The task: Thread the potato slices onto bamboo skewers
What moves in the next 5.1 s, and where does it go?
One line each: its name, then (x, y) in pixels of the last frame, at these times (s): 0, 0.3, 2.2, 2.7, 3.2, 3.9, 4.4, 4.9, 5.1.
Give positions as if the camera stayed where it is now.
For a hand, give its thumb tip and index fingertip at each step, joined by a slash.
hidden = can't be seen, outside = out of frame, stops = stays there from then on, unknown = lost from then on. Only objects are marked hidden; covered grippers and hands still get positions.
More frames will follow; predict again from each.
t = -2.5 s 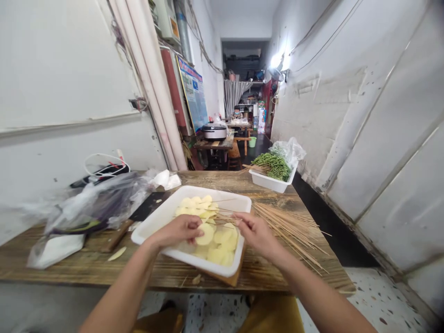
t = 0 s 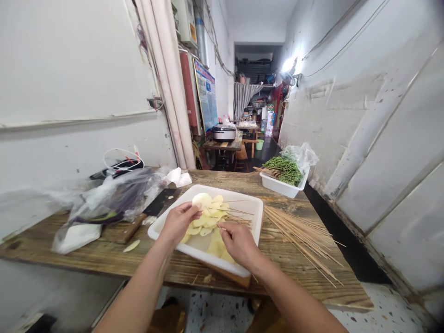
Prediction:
bamboo skewer: (225, 234) (226, 231) (232, 233) (225, 226) (217, 224) (220, 222) (222, 221) (241, 197) (240, 199)
round potato slice: (202, 202) (200, 203) (195, 201) (194, 202) (195, 201) (196, 201) (209, 206) (239, 191) (238, 194)
left hand: (202, 206)/(201, 208) (200, 204)/(197, 207) (193, 199)/(194, 202) (192, 200)/(189, 203) (192, 203)/(189, 203) (194, 203)/(193, 202) (205, 210)/(203, 210) (232, 230)/(236, 224) (229, 238)/(235, 238)
right hand: (223, 231)/(213, 234) (223, 231)/(213, 235) (202, 215)/(198, 211) (206, 216)/(201, 216) (206, 217)/(204, 223) (207, 212)/(207, 220) (221, 220)/(217, 229) (242, 201)/(238, 206) (241, 202)/(237, 207)

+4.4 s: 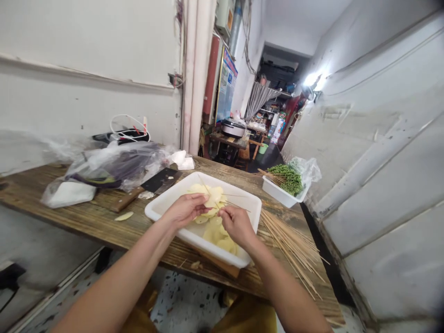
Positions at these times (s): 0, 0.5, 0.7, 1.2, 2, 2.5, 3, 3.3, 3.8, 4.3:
bamboo skewer: (223, 215) (248, 196) (246, 197) (245, 198) (219, 212) stops
round potato slice: (214, 196) (247, 189) (245, 192) (244, 194) (217, 211) stops
left hand: (210, 199)/(207, 199) (231, 226)/(234, 220) (224, 232)/(229, 233) (210, 240)/(215, 234) (194, 181)/(189, 183) (197, 183)/(191, 183) (200, 187)/(195, 190) (195, 183)/(192, 183) (194, 185)/(192, 186) (191, 185)/(190, 185)
right hand: (223, 213)/(217, 220) (248, 199)/(243, 204) (246, 201)/(241, 204) (245, 202)/(240, 206) (225, 220)/(221, 227) (225, 219)/(219, 227) (225, 218)/(219, 225) (224, 220)/(219, 228) (225, 220)/(220, 228) (225, 216)/(221, 225)

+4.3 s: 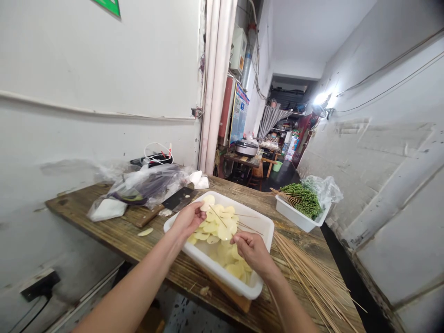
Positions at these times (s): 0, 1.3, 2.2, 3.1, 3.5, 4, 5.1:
bamboo skewer: (230, 232) (243, 222) (246, 218) (246, 216) (247, 217) (247, 216) (231, 230)
round potato slice: (227, 229) (242, 218) (245, 217) (246, 216) (246, 216) (246, 216) (229, 228)
round potato slice: (207, 203) (240, 208) (244, 204) (245, 204) (246, 204) (246, 204) (223, 216)
left hand: (204, 203)/(203, 203) (217, 264)/(220, 263) (195, 236)/(188, 236) (197, 235)/(183, 234) (191, 240)/(187, 243) (188, 237)/(182, 240) (208, 203)/(203, 204)
right hand: (235, 236)/(230, 246) (245, 228)/(239, 233) (248, 227)/(242, 233) (250, 227)/(243, 232) (250, 227)/(244, 233) (250, 227)/(244, 233) (237, 238)/(233, 246)

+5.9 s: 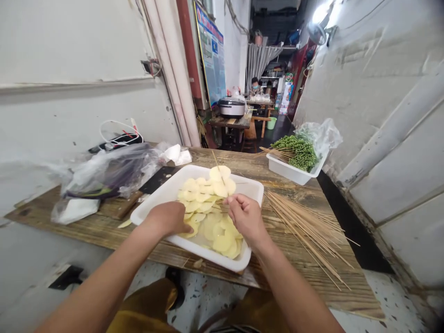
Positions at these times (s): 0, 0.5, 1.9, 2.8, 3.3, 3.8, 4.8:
bamboo skewer: (226, 189) (225, 190) (225, 189) (225, 190) (225, 190) (225, 189) (213, 203)
round potato slice: (225, 187) (224, 188) (224, 188) (223, 189) (224, 189) (224, 188) (211, 200)
round potato slice: (220, 174) (219, 175) (220, 175) (218, 176) (220, 175) (220, 175) (202, 189)
round potato slice: (190, 228) (200, 226) hidden hidden hidden hidden hidden
left hand: (193, 229)/(181, 226) (194, 231)/(187, 235) (197, 230)/(206, 220) (216, 236)/(219, 228) (224, 239)/(223, 229) (216, 247)/(221, 231) (180, 177)/(180, 179)
right hand: (229, 198)/(224, 205) (229, 199)/(222, 206) (229, 200)/(223, 206) (227, 199)/(223, 205) (228, 199)/(224, 205) (228, 200)/(223, 206) (219, 210)/(215, 218)

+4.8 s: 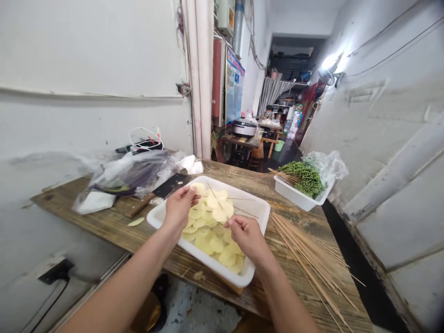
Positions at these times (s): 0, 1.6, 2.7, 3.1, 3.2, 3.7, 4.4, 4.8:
bamboo skewer: (225, 215) (239, 204) (245, 201) stops
round potato slice: (223, 212) (238, 202) (245, 200) stops
round potato slice: (217, 200) (236, 189) (243, 186) stops
round potato slice: (198, 191) (223, 249) hidden hidden hidden hidden hidden hidden
left hand: (199, 186)/(196, 188) (225, 244)/(229, 241) unknown
right hand: (229, 222)/(225, 229) (241, 212)/(235, 218) (246, 209)/(240, 214) stops

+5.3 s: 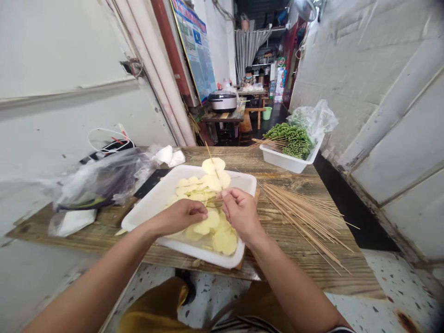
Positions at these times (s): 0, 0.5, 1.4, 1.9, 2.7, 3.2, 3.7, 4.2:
bamboo skewer: (220, 182) (220, 183) (219, 183) (209, 192) (195, 206) (196, 206) stops
round potato slice: (219, 181) (219, 182) (218, 182) (208, 191) (195, 207) (197, 207) (198, 202) (199, 207)
round potato slice: (214, 166) (214, 167) (214, 167) (200, 177) (182, 198) (183, 197) (188, 193) (188, 198)
oval potato slice: hidden hidden (199, 224) (172, 178) (157, 179) (160, 179) (171, 179) (171, 185)
left hand: (209, 216)/(206, 221) (209, 227)/(217, 225) (199, 220)/(187, 223) (177, 182)/(174, 185) (159, 181)/(161, 186) (162, 181)/(164, 185) (170, 183)/(173, 187) (170, 181)/(171, 181)
right hand: (222, 191)/(218, 199) (222, 192)/(218, 199) (222, 193)/(218, 199) (215, 199)/(211, 208) (203, 214)/(204, 223) (206, 214)/(203, 224) (207, 211)/(205, 221) (207, 215)/(208, 223)

